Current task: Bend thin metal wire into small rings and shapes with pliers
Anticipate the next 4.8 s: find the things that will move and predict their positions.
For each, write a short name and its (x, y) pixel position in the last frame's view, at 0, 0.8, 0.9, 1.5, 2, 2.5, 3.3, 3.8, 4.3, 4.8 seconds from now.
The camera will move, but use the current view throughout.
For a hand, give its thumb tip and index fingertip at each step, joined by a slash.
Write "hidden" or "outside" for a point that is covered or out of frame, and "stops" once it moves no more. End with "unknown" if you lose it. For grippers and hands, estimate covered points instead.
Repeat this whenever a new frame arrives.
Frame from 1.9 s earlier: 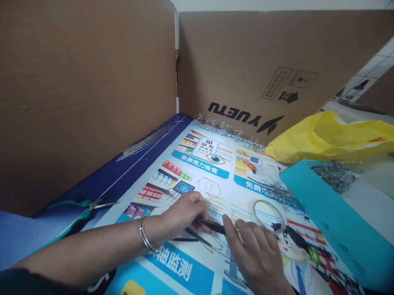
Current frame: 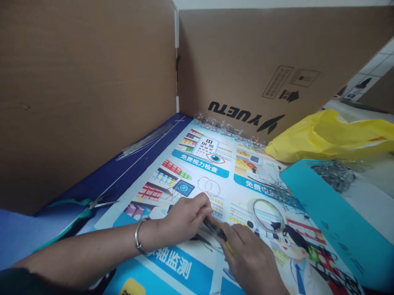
yellow and black pliers: (222, 234) (224, 227) (225, 226) (226, 223) (224, 223) (223, 223) (222, 223) (223, 225) (224, 223) (224, 226)
small curved wire piece: hidden hidden hidden hidden hidden hidden (193, 187) (195, 189) (199, 206) (202, 211)
left hand: (210, 207)/(209, 216) (198, 189)/(197, 195) (197, 193)/(195, 199) (185, 181)/(183, 186) (175, 180)/(174, 184) (175, 182)/(172, 187) (188, 187)/(193, 187) (194, 187)/(196, 189) (202, 198)/(199, 199) (203, 203)/(201, 203)
right hand: (221, 237)/(220, 225) (222, 230)/(221, 219) (222, 230)/(222, 219) (222, 227)/(223, 217) (221, 229)/(223, 218) (220, 228)/(222, 218) (220, 229)/(221, 218) (221, 230)/(221, 219) (229, 226)/(229, 213) (231, 228)/(227, 216)

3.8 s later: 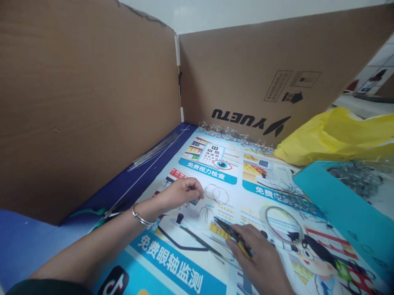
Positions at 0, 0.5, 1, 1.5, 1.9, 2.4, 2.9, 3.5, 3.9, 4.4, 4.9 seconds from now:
yellow and black pliers: (233, 234) (234, 232) (234, 235) (235, 235) (234, 236) (233, 237) (232, 237) (232, 237) (230, 240) (229, 247) (230, 237)
small curved wire piece: (202, 197) (206, 214) (210, 219) (211, 219) (211, 220) (210, 220) (210, 220) (210, 220) (209, 221) (208, 226) (207, 218)
left hand: (201, 195)/(203, 197) (208, 206)/(206, 207) (210, 211)/(208, 211) (208, 212)/(208, 211) (209, 212)/(209, 211) (209, 211)/(209, 211) (209, 212)/(209, 211) (212, 211)/(209, 211) (214, 215)/(208, 214) (211, 225)/(211, 229) (212, 211)/(208, 210)
right hand: (231, 240)/(231, 228) (240, 236)/(238, 222) (242, 238)/(236, 224) (241, 240)/(238, 224) (244, 241)/(237, 226) (246, 242)/(236, 226) (245, 242)/(235, 227) (246, 242)/(234, 227) (240, 243)/(232, 230) (233, 248)/(228, 240) (234, 240)/(233, 227)

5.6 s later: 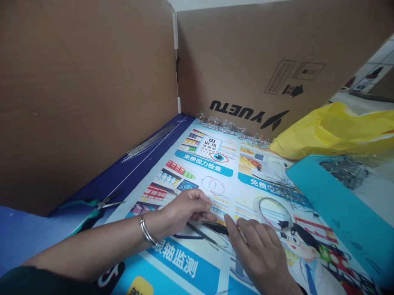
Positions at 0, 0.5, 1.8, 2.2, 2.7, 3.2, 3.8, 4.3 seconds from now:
small curved wire piece: (204, 215) (204, 216) (205, 207) (200, 200) (198, 205) stops
left hand: (215, 206)/(209, 205) (215, 208)/(209, 206) (207, 199)/(209, 203) (194, 192)/(196, 197) (181, 177)/(182, 182) (180, 183)/(177, 189) (183, 180)/(184, 183) (181, 182)/(182, 188)
right hand: (237, 232)/(227, 219) (236, 233)/(226, 219) (225, 231)/(224, 221) stops

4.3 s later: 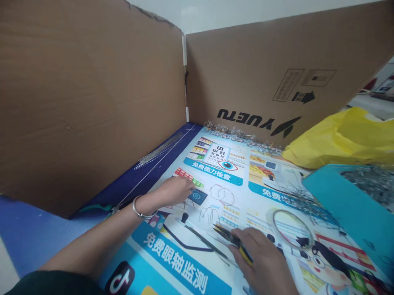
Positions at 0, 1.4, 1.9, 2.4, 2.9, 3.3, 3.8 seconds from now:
yellow and black pliers: (235, 239) (243, 235) (242, 236) (241, 235) (241, 238) (237, 238) (236, 245)
small curved wire piece: (193, 192) (221, 215) (219, 218) (220, 211) (220, 209) (221, 219) (218, 224)
left hand: (190, 190)/(190, 196) (219, 208)/(214, 213) (219, 208)/(215, 215) (219, 207)/(214, 214) (219, 210)/(217, 215) (222, 214)/(226, 217) (222, 211)/(218, 221)
right hand: (234, 245)/(234, 232) (252, 241)/(246, 224) (256, 241)/(244, 226) (248, 239)/(244, 226) (243, 242)/(239, 234) (242, 242)/(239, 231) (245, 246)/(237, 232)

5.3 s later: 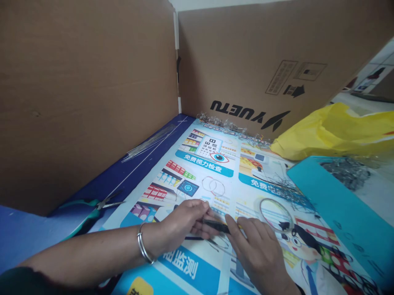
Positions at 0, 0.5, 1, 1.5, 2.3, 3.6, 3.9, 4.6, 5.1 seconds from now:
yellow and black pliers: (223, 229) (225, 228) (225, 231) (225, 233) (225, 234) (226, 238) (224, 232) (226, 227) (226, 227)
small curved wire piece: (205, 216) (206, 213) (205, 218) (207, 219) (207, 220) hidden hidden (200, 204) (188, 210)
left hand: (212, 201)/(215, 216) (210, 197)/(209, 215) (212, 202)/(209, 220) (212, 205)/(207, 222) (212, 206)/(207, 223) (213, 227)/(213, 231) (210, 213)/(207, 218) (196, 199)/(188, 208) (181, 182)/(177, 187)
right hand: (234, 231)/(227, 218) (229, 230)/(227, 219) (231, 231)/(227, 220) (232, 233)/(226, 221) (235, 233)/(226, 221) (229, 238)/(223, 226) (226, 235)/(224, 223) (228, 229)/(226, 219) (228, 230)/(226, 220)

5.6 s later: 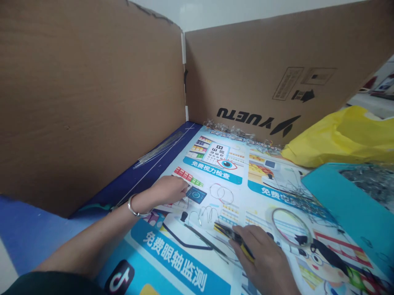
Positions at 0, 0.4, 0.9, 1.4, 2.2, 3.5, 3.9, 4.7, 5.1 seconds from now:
small curved wire piece: hidden hidden hidden hidden (200, 190) (213, 212) (216, 216) stops
left hand: (181, 192)/(180, 197) (185, 192)/(181, 197) (185, 185)/(183, 189) (182, 190)/(181, 193) (198, 189)/(203, 186) (214, 201)/(207, 206) (217, 208)/(210, 214) stops
right hand: (236, 241)/(235, 230) (235, 241)/(234, 229) (236, 241)/(234, 230) (234, 242)/(234, 230) (237, 240)/(236, 228) (246, 236)/(243, 221) (252, 239)/(243, 223) (254, 241)/(242, 225) (250, 240)/(243, 225)

